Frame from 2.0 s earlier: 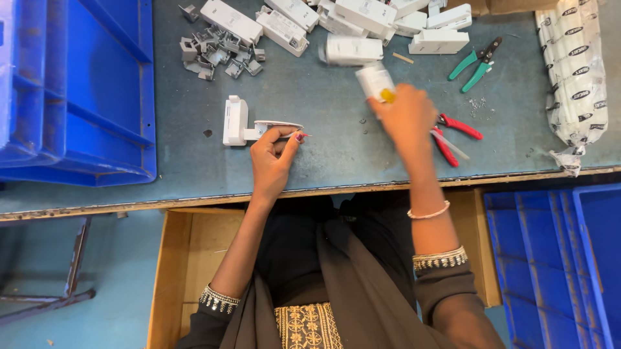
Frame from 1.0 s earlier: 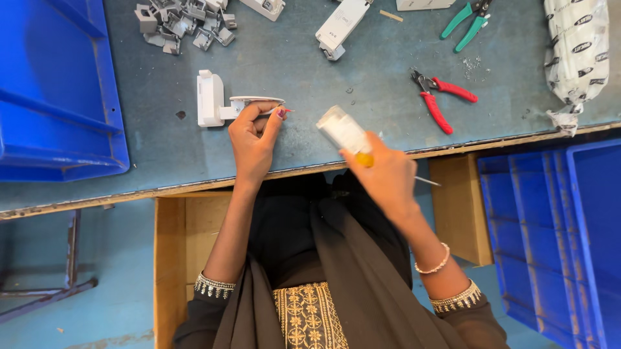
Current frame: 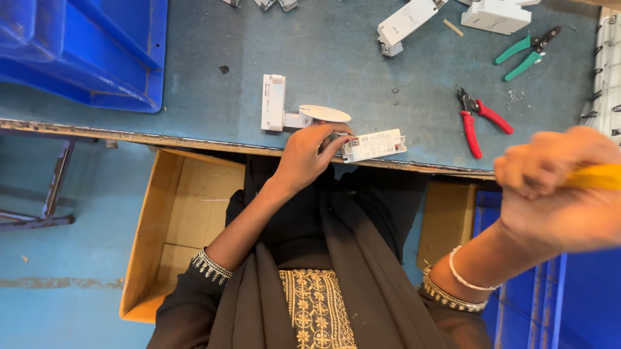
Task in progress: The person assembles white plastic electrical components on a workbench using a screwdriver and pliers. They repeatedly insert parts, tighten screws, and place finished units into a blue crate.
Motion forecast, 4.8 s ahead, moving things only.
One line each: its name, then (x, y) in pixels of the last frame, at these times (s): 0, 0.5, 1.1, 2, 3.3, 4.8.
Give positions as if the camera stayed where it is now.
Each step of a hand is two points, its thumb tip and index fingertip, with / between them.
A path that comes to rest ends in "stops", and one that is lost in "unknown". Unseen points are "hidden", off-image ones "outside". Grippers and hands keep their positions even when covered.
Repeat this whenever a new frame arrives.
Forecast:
yellow-handled screwdriver: (582, 177) (483, 164) (477, 162) (473, 166) (460, 143) (495, 147)
white track-light adapter with round plate: (293, 114) (296, 117) (297, 120) (297, 121) (304, 123) (318, 131)
left hand: (347, 142)/(347, 132) (346, 146)/(344, 134) (347, 146)/(345, 136) (347, 145)/(344, 135) (356, 146)/(354, 135) (371, 142)/(368, 132)
right hand: outside/(539, 182) (569, 158)/(495, 181) (555, 154)/(493, 177) (567, 163)/(498, 180) (534, 124)/(482, 160) (582, 140)/(511, 160)

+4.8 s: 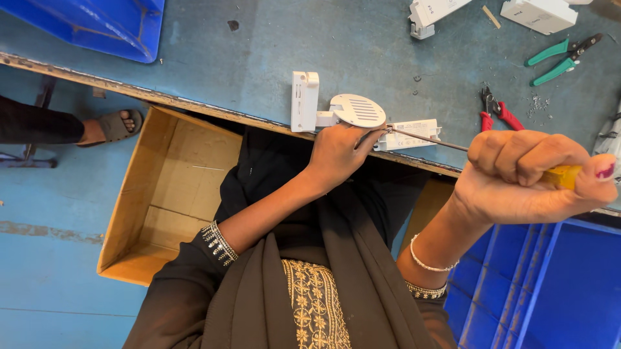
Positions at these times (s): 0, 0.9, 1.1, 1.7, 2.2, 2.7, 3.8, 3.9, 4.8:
yellow-handled screwdriver: (519, 165) (513, 151) (566, 168) (423, 155) (424, 157) stops
white track-light adapter with round plate: (327, 112) (324, 113) (323, 111) (318, 108) (321, 101) (324, 98) stops
left hand: (382, 133)/(382, 123) (380, 136)/(382, 123) (378, 138)/(378, 128) (375, 135)/(377, 122) (378, 130)/(378, 121) (378, 134)/(386, 119) (379, 137)/(385, 123) (378, 136)/(383, 123) (368, 140)/(387, 120)
right hand: outside/(533, 182) outside/(531, 170) outside/(592, 183) (388, 155)/(405, 127) (388, 153)/(407, 127) (391, 154)/(409, 128) stops

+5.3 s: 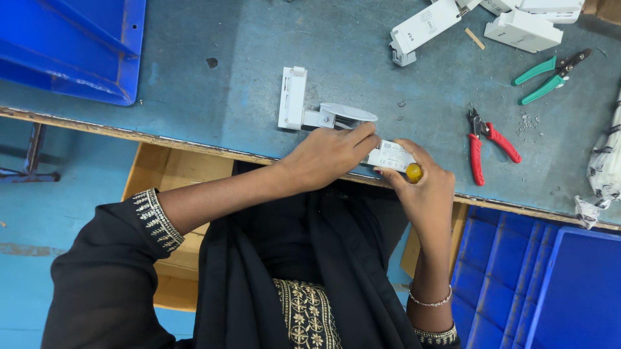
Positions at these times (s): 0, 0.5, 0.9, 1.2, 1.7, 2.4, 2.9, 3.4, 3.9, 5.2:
yellow-handled screwdriver: (414, 174) (414, 175) (493, 203) (526, 218) (489, 183) (479, 179) (476, 179) (472, 183) (468, 185) (468, 189)
left hand: (357, 155)/(373, 139) (348, 152)/(370, 131) (361, 150)/(369, 138) (362, 150)/(369, 140) (360, 147)/(367, 135) (355, 144)/(363, 138) (362, 145)/(360, 141) (356, 147)/(370, 135) (359, 145)/(367, 139) (353, 146)/(372, 129)
right hand: (378, 170)/(400, 142) (380, 170)/(400, 143) (486, 183)/(454, 174) outside/(543, 241) (607, 218)/(500, 199) (578, 194)/(486, 194) (564, 189)/(488, 189) (554, 191)/(477, 192) (543, 194)/(469, 195) (543, 193)/(470, 197)

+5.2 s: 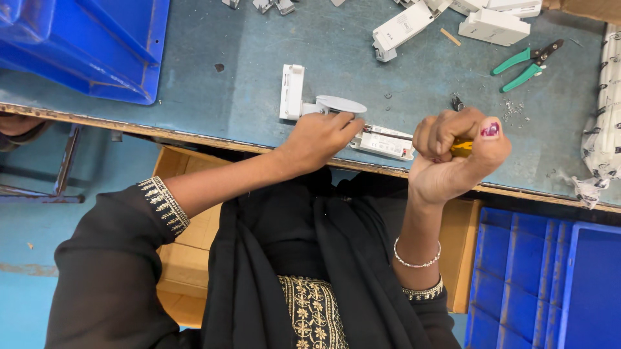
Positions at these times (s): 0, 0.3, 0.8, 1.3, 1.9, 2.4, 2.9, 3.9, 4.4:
yellow-handled screwdriver: (441, 144) (442, 147) (442, 147) (437, 146) (434, 142) (437, 142) (437, 145) (432, 137) (438, 142)
left hand: (344, 137)/(358, 119) (348, 137)/(359, 127) (347, 133)/(357, 122) (353, 131)/(357, 125) (358, 131)/(359, 126) (352, 133)/(361, 124) (350, 128)/(353, 122) (355, 134)/(354, 130) (351, 135)/(353, 125)
right hand: (501, 132)/(446, 155) (499, 137)/(446, 156) (503, 140)/(448, 157) (491, 136)/(440, 156) (486, 133)/(439, 152) (498, 134)/(443, 149) (496, 135)/(441, 156) (490, 124)/(440, 146) (496, 126)/(448, 151)

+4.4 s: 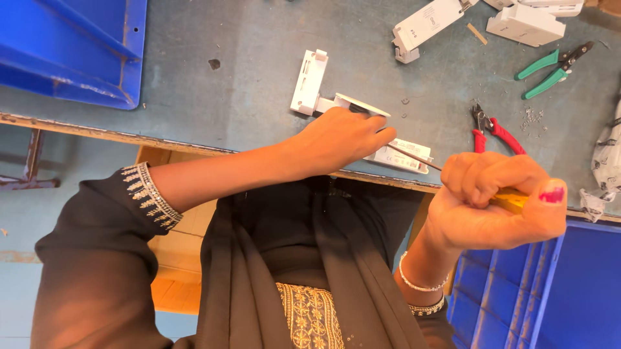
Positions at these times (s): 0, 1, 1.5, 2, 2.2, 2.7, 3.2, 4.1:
yellow-handled screwdriver: (480, 187) (493, 189) (497, 174) (490, 170) (489, 166) (487, 162) (437, 178) (412, 182)
left hand: (367, 146)/(372, 136) (368, 141)/(362, 135) (365, 145)/(366, 136) (362, 149)/(364, 141) (362, 150)/(361, 143) (362, 154)/(362, 148) (362, 154)/(366, 143) (340, 148)/(361, 139)
right hand: (563, 190)/(489, 198) (596, 194)/(510, 202) (587, 171)/(501, 190) (579, 165)/(496, 186) (603, 172)/(495, 179) (615, 166)/(512, 174) (399, 180)/(417, 145) (375, 173)/(395, 144)

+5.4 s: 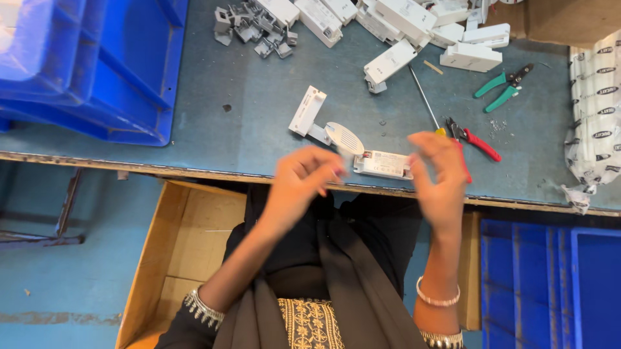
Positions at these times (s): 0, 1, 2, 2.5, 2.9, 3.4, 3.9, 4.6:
white track-light adapter with round plate: (319, 128) (319, 118) (318, 116) (317, 116) (315, 117) (314, 117) (313, 117) (322, 127)
small grey plastic end cap: hidden (389, 155) (386, 141) (385, 141) (368, 146) (362, 146) (361, 149) (365, 159)
left hand: (333, 166)/(337, 166) (342, 153)/(356, 133) (340, 151)/(352, 130) (342, 148)/(352, 130) (341, 148)/(350, 132) (337, 152)/(348, 130) (335, 153)/(347, 133) (360, 170)/(357, 148)
right hand: (408, 165)/(413, 142) (383, 162)/(387, 143) (387, 150)/(390, 135) (385, 149)/(389, 134) (367, 157)/(370, 137) (363, 154)/(366, 142) (363, 150)/(368, 143) (363, 171)/(370, 155)

